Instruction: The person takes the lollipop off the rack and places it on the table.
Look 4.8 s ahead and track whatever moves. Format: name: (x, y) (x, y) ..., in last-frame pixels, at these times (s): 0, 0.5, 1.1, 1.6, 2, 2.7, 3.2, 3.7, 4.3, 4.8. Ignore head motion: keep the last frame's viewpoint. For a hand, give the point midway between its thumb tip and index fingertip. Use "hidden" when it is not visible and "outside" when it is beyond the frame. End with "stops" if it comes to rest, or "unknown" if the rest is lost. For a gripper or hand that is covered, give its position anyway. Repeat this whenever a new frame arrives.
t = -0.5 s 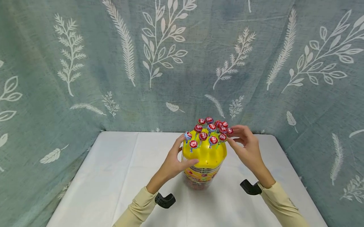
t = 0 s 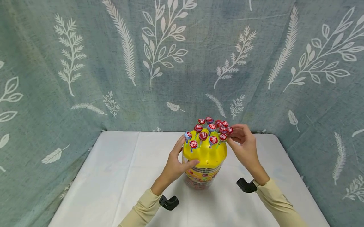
dark red lollipop with yellow stick: (229, 130) (235, 124) (234, 125) (230, 131) (227, 134) (228, 141) (227, 146) hidden hidden hidden
right hand: (222, 132) (227, 126) (227, 128) (222, 132) (220, 136) (216, 141) (217, 146) (219, 150) (222, 146) (223, 140)

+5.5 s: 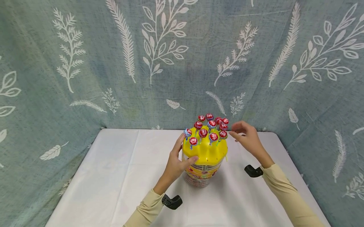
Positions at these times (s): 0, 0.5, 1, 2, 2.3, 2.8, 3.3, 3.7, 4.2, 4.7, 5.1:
blue lollipop with green stick: (225, 121) (225, 121) (225, 121) (229, 118) (233, 117) (236, 122) (239, 127) (236, 131) (236, 137) (235, 142) (234, 144)
right hand: (223, 129) (221, 125) (216, 123) (220, 119) (224, 119) (228, 124) (231, 129) (229, 134) (230, 140) (229, 144) (228, 147)

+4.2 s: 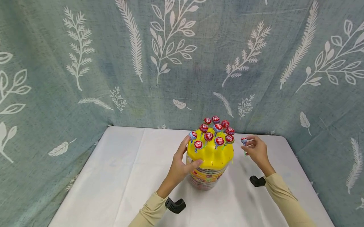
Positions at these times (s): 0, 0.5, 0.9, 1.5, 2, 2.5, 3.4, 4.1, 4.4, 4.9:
blue lollipop with green stick: (244, 141) (242, 145) (241, 147) (238, 151) stops
right hand: (237, 143) (236, 147) (234, 149) (232, 153) (234, 151) (234, 146) (234, 140) (230, 137) (229, 135) (222, 134)

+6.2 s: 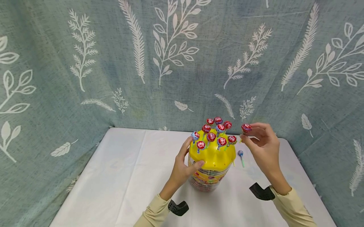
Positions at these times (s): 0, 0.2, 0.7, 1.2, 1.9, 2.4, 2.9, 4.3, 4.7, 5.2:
dark red lollipop with yellow stick: (246, 127) (248, 129) (250, 134) (251, 137) (252, 143) (252, 148) (251, 153) stops
right hand: (238, 132) (240, 132) (242, 137) (243, 140) (244, 145) (246, 150) (245, 155) (249, 146) (250, 143) (248, 140)

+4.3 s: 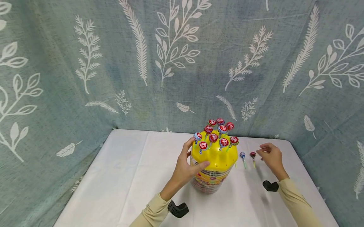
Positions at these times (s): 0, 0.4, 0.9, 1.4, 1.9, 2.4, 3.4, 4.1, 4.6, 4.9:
green and red lollipop: (234, 141) (234, 141) (234, 141) (234, 141) (234, 141) (232, 141) (244, 135) (253, 136) (259, 137) (260, 139)
right hand: (251, 148) (252, 144) (249, 141) (246, 139) (239, 138) (226, 143) (234, 138) (244, 138) (250, 140) (252, 141)

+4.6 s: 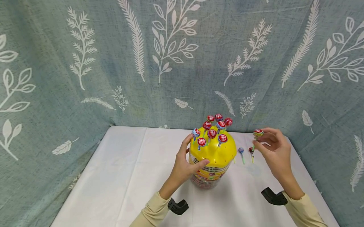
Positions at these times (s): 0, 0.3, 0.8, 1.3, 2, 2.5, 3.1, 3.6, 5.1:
green and red lollipop: (258, 133) (259, 134) (260, 139) (261, 143) (261, 146) (262, 149) (259, 151) stops
right hand: (250, 136) (252, 137) (253, 141) (254, 145) (255, 148) (255, 150) (254, 154) (255, 153) (252, 135)

